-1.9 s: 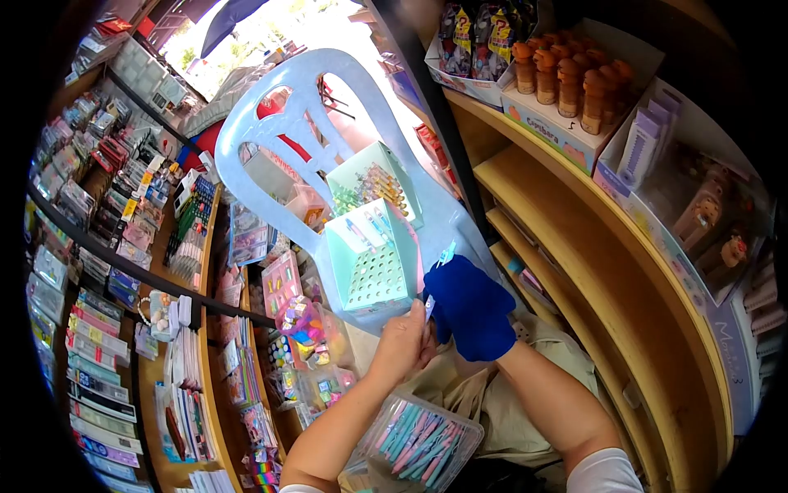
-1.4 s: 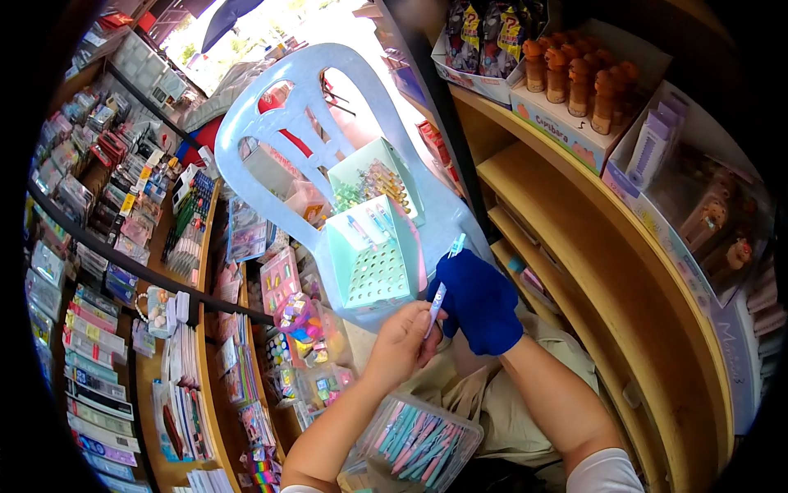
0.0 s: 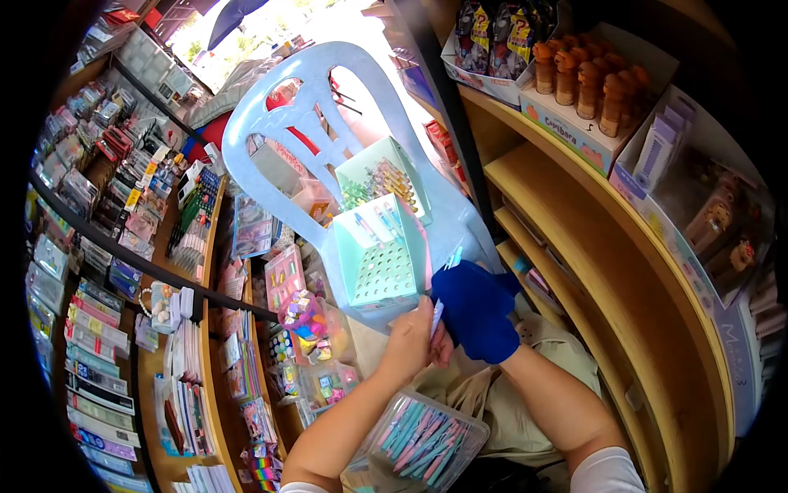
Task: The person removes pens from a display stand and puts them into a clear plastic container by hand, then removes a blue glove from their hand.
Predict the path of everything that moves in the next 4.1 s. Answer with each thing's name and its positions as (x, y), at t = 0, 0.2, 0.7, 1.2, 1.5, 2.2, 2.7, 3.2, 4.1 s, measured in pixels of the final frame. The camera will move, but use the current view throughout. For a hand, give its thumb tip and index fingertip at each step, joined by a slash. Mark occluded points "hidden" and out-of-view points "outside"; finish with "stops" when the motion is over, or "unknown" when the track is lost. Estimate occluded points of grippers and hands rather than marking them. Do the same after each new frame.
lavender pen with teal clip: (441, 299) (430, 315) (485, 272) (470, 278) (463, 275) (451, 288) (458, 286) (464, 278) (488, 268)
left hand: (429, 298)/(437, 341) (418, 293)/(431, 334) (453, 326)/(446, 339) (443, 312)/(457, 324) (439, 314)/(450, 326) (444, 315)/(443, 328) (439, 308)/(441, 341) (423, 303)/(447, 311) (449, 337)/(453, 337)
right hand: (444, 295)/(440, 293) (432, 319)/(427, 314) (489, 259)/(483, 251) (478, 251)/(474, 267) (469, 257)/(468, 274) (460, 291)/(450, 274) (463, 277)/(462, 276) (461, 272)/(470, 272) (492, 246)/(492, 246)

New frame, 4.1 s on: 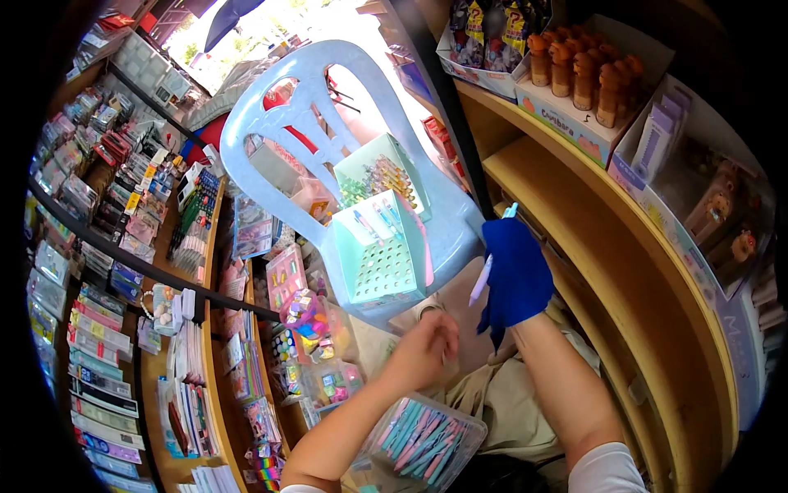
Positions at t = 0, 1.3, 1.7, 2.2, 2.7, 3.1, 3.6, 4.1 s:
lavender pen with teal clip: (488, 263) (477, 272) (461, 287) (459, 273) (446, 290) (497, 250) (467, 274) (454, 283)
left hand: (449, 332)/(454, 333) (443, 309)/(456, 317) (462, 307)/(465, 327) (447, 305)/(459, 313) (439, 298)/(449, 316) (446, 327)/(450, 338) (447, 309)/(456, 316) (427, 306)/(447, 319)
right hand: (491, 240)/(491, 240) (478, 248)/(486, 250) (466, 267)/(465, 256) (468, 265)/(463, 247) (452, 270)/(449, 261) (510, 222)/(503, 230) (486, 238)/(484, 244) (478, 249)/(486, 257)

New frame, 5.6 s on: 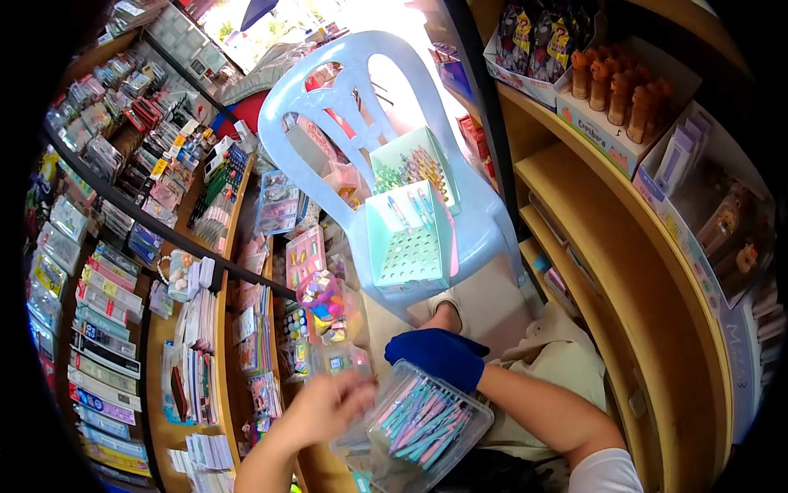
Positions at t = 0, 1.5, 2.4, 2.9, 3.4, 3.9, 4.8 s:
pale pink pen: (398, 213) (392, 216) (418, 262) (411, 267) (424, 259) (424, 267) (424, 253)
left hand: (373, 390)/(373, 380) (400, 214)/(405, 220) (425, 254)/(434, 260) (408, 251)/(416, 260) (437, 258)/(437, 266) (423, 257)/(436, 263) (434, 259)/(442, 267)
right hand: (402, 355)/(394, 358) (413, 325)/(417, 321) (449, 315)/(457, 317) (465, 301)/(469, 298) (439, 310)/(442, 310) (445, 300)/(451, 314) (445, 309)/(445, 306)

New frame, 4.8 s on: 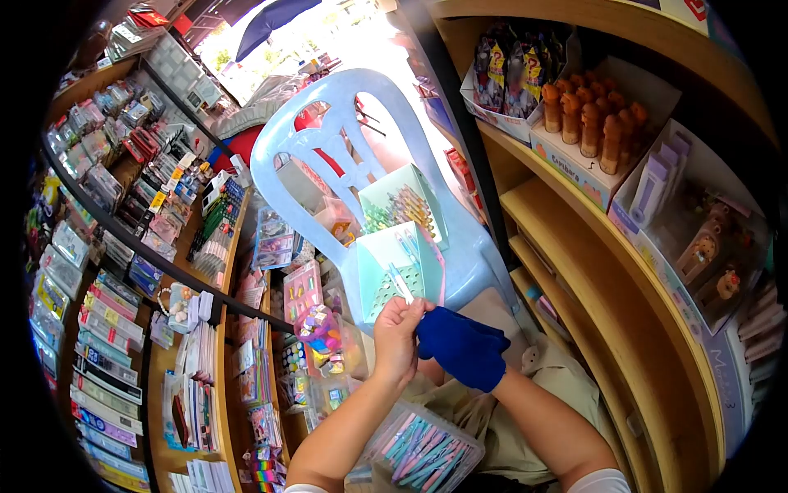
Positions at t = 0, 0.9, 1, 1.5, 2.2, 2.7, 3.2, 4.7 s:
pale pink pen: (408, 293) (393, 304) (399, 305) (459, 307) (435, 330) hidden hidden hidden
light blue pen: (405, 248) (405, 248) (405, 248) (405, 248) (405, 248) (405, 248) (405, 247) (425, 290)
left hand: (415, 300)/(423, 307) (385, 297)/(398, 304) (393, 298)/(407, 306) (457, 317)/(463, 331) (421, 349)/(424, 353) (400, 461)/(395, 454) (411, 265)/(403, 263) (440, 301)/(441, 305)
right hand: (429, 346)/(428, 343) (461, 341)/(458, 329) (459, 331)/(458, 323) (474, 304)/(472, 297) (446, 332)/(449, 334) (403, 373)/(407, 381) (404, 366)/(408, 380) (447, 329)/(447, 327)

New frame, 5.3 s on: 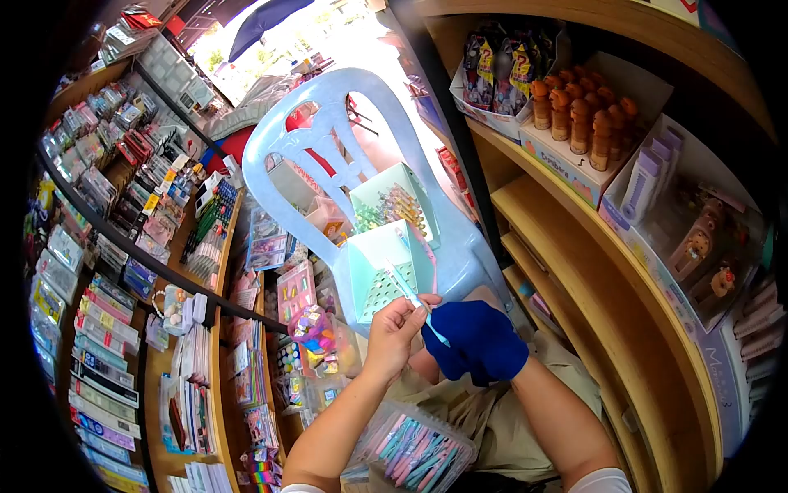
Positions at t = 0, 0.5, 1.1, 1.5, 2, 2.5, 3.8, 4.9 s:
left hand: (427, 309)/(436, 302) (426, 313)/(434, 314) (426, 310)/(431, 309) (424, 312)/(429, 312) (424, 313)/(426, 311) (429, 320)/(432, 314) (417, 310)/(414, 287) (421, 313)/(423, 298)

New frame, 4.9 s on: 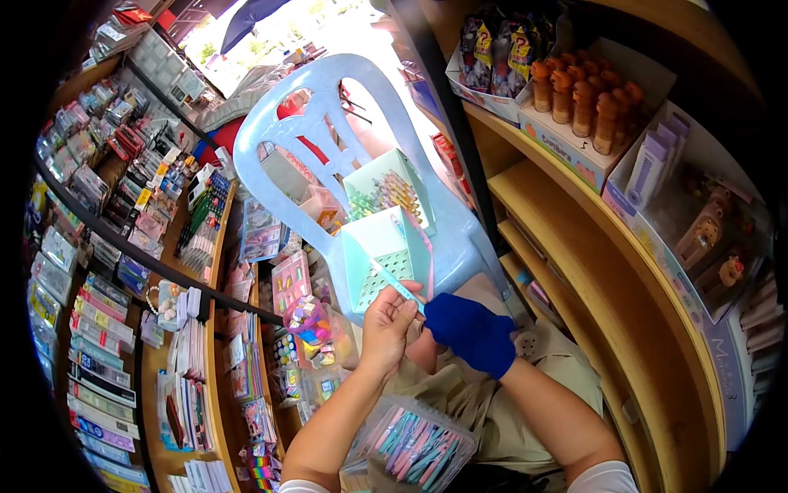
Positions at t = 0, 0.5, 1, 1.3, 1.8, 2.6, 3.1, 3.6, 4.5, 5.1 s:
light blue pen: (406, 293) (423, 301) (451, 318) (441, 312) (406, 342) hidden hidden hidden hidden hidden
light blue pen: (399, 229) (399, 229) (399, 229) (399, 229) (399, 229) (399, 229) (393, 224) (374, 230) (437, 297) (416, 288)
left hand: (419, 302)/(420, 287) (434, 309)/(436, 289) (456, 318)/(470, 312) (439, 307)/(456, 306) (408, 364)/(415, 356) (394, 257)/(389, 250) (405, 239)/(394, 241) (383, 237)/(387, 239) (431, 301)/(436, 301) (431, 306)/(432, 306)
right hand: (436, 325)/(439, 321) (449, 310)/(448, 302) (473, 296)/(477, 288) (485, 290)/(488, 284) (420, 343)/(420, 339) (408, 358)/(411, 363) (410, 347)/(416, 357) (444, 304)/(445, 300) (448, 324)/(456, 327) (446, 326)/(445, 326)

